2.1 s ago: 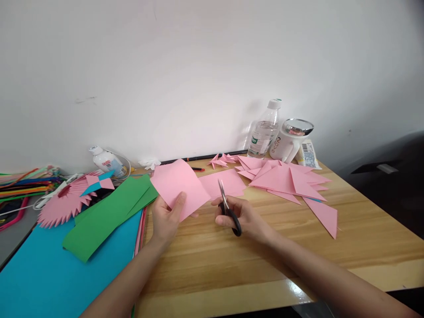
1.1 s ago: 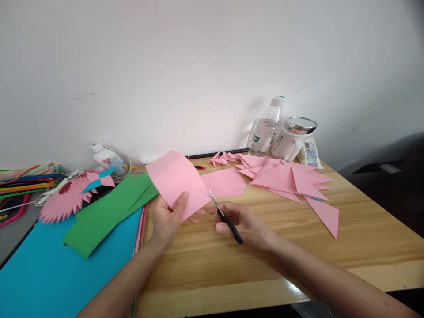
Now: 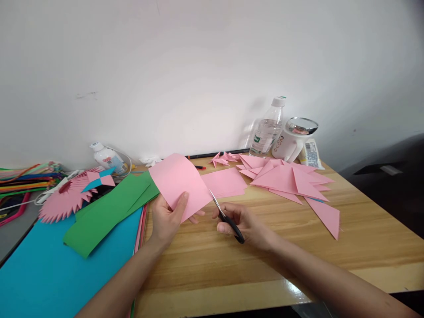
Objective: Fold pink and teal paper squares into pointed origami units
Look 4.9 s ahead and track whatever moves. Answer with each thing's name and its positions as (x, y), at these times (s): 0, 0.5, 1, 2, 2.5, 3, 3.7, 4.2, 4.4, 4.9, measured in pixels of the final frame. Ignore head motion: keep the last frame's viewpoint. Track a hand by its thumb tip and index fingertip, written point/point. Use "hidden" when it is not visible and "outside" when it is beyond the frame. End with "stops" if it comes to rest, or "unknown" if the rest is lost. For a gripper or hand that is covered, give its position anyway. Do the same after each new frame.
pink rectangular paper strip: (180, 183) (180, 183) (185, 186) (185, 183) (188, 183) (188, 183) (189, 182) (188, 183) (189, 183) (193, 187)
left hand: (212, 193)/(204, 193) (211, 194)/(203, 192) (216, 196)/(211, 197) (215, 196)/(210, 196) (218, 198)/(211, 196) (218, 198)/(210, 196) (219, 198)/(211, 198) (218, 198)/(211, 197) (218, 198)/(212, 197) (222, 202)/(212, 199)

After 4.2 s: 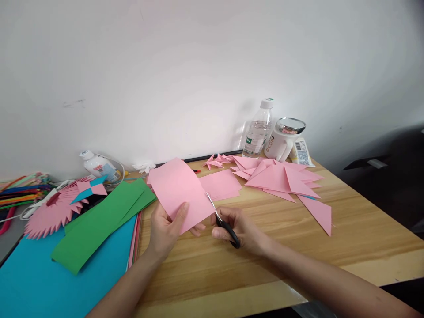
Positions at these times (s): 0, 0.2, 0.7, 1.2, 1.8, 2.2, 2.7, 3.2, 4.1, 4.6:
left hand: (211, 204)/(205, 203) (212, 204)/(206, 203) (215, 207)/(206, 204) (216, 207)/(207, 204) (200, 197)/(196, 187) (207, 202)/(202, 195) stops

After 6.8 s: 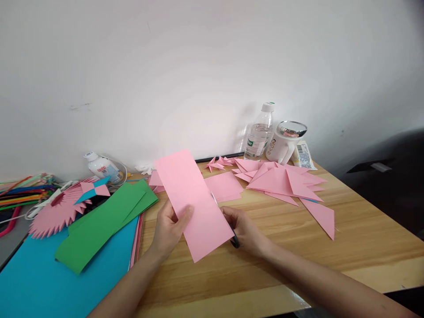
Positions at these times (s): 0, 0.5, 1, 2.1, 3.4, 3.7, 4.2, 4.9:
pink rectangular paper strip: (193, 203) (196, 204) (195, 204) (195, 204) (195, 202) (197, 204) (200, 205) (204, 229)
black-handled scissors: (226, 220) (227, 219) (227, 219) (227, 220) (226, 218) (228, 220) (228, 220) (237, 207)
left hand: (212, 205)/(208, 202) (215, 210)/(211, 208) (216, 209)/(211, 206) (217, 208)/(210, 207) (215, 209)/(210, 205) (218, 211)/(211, 207) (218, 213)/(212, 208) (207, 220)/(222, 209)
right hand: (234, 236)/(237, 228) (229, 237)/(230, 224) (229, 238)/(241, 227) (230, 245)/(241, 228) (230, 236)/(246, 227) (229, 242)/(237, 226) (230, 240)/(240, 228) (239, 213)/(239, 203)

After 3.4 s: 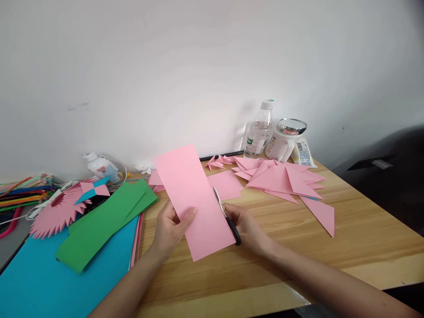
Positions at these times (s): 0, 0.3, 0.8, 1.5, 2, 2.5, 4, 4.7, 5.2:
pink rectangular paper strip: (194, 201) (197, 203) (199, 204) (203, 228) (206, 222) (197, 214) (201, 219) stops
black-handled scissors: (226, 216) (227, 218) (228, 218) (237, 206) (237, 209) (237, 204) (226, 220) stops
left hand: (215, 208)/(209, 204) (217, 210)/(211, 206) (218, 212)/(211, 207) (206, 219)/(221, 208) (215, 207)/(218, 214) (214, 208)/(208, 221) (213, 206)/(209, 220) stops
right hand: (229, 234)/(245, 225) (229, 241)/(237, 225) (230, 239)/(239, 227) (238, 212)/(239, 202) (237, 217)/(239, 193) (239, 205)/(235, 199) (228, 245)/(234, 229) (228, 244)/(237, 230) (230, 243)/(239, 231)

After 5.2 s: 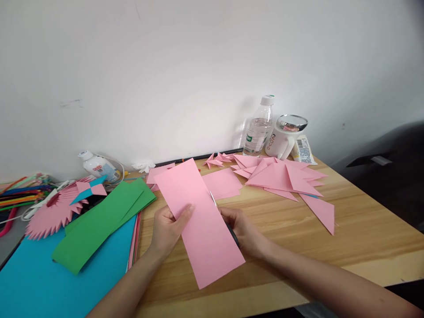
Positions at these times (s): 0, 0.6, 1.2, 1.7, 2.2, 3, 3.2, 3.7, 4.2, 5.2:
pink rectangular paper strip: (199, 220) (200, 222) (201, 223) (201, 222) (201, 222) (204, 228) stops
left hand: (212, 206)/(209, 218) (213, 207)/(210, 219) (214, 208)/(212, 219) (215, 209)/(212, 220) (215, 208)/(212, 219) (215, 208)/(210, 226) stops
right hand: (228, 244)/(237, 231) (227, 245)/(232, 228) (227, 241)/(229, 228) (227, 236)/(229, 230) (226, 233)/(228, 230) (229, 233)/(239, 225) (228, 233)/(238, 225) (227, 235)/(233, 226) (226, 236)/(233, 227) (228, 231)/(236, 230)

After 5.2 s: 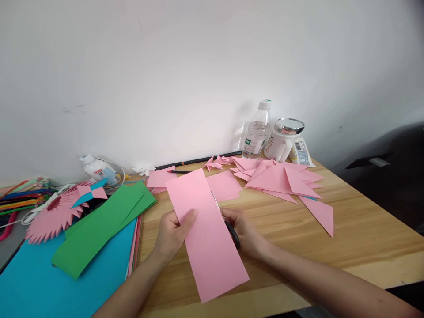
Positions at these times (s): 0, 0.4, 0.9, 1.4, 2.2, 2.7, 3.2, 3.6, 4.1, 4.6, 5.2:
pink rectangular paper strip: (206, 231) (205, 231) (209, 235) (208, 236) (208, 234) (208, 233) (212, 239) stops
left hand: (217, 212)/(212, 229) (211, 206)/(208, 222) (217, 211)/(212, 230) (217, 211)/(213, 229) (216, 211)/(211, 231) (210, 206)/(207, 223) (218, 211)/(213, 227) stops
right hand: (229, 234)/(236, 233) (228, 234)/(242, 232) (227, 234)/(233, 228) (230, 234)/(237, 230) (232, 235)/(238, 232) (228, 234)/(235, 233) (228, 231)/(235, 224) (227, 233)/(236, 225) (228, 233)/(235, 225) (230, 232)/(242, 228) (234, 230)/(242, 228)

